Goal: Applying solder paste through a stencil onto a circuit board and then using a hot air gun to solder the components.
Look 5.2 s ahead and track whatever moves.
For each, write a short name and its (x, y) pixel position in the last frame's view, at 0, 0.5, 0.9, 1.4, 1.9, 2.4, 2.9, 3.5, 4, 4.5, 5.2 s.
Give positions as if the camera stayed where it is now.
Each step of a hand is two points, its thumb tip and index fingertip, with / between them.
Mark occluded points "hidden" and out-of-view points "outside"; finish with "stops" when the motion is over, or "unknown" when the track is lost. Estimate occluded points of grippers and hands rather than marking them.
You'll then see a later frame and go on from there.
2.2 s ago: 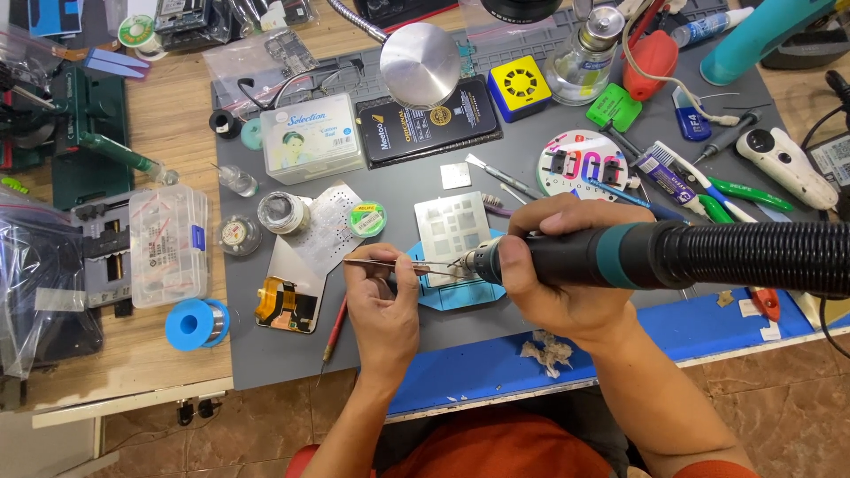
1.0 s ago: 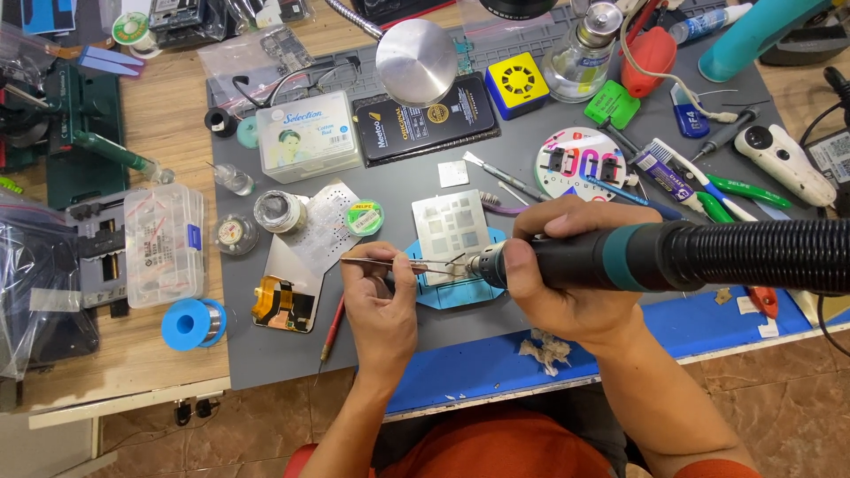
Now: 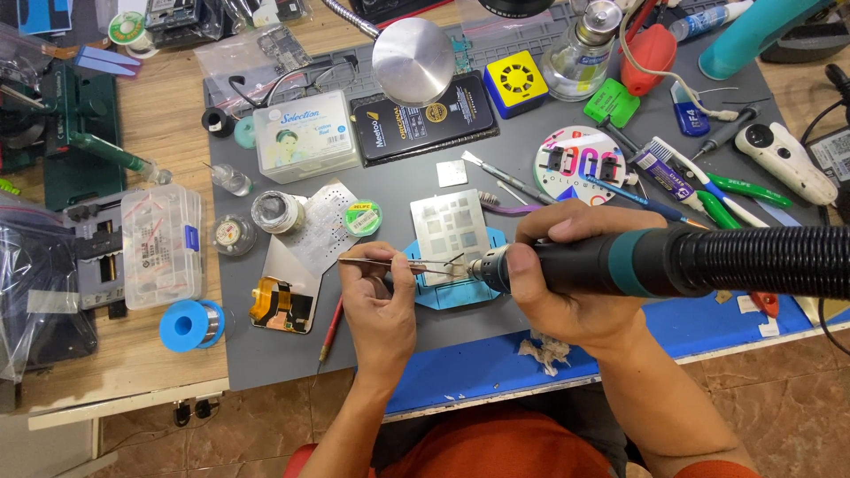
black and teal hot air gun: (592, 263) (590, 262) (586, 259) (585, 259) (586, 258) (590, 257) (602, 257) (591, 252) (586, 252) (585, 252) (579, 249)
right hand: (516, 250)/(573, 227) (514, 250)/(574, 225) (511, 246)/(568, 220) (511, 245)/(567, 220) (511, 245)/(564, 221) (513, 243)/(568, 220) (519, 241)/(579, 218) (510, 237)/(570, 214) (504, 241)/(564, 214) (506, 240)/(563, 215) (501, 236)/(557, 211)

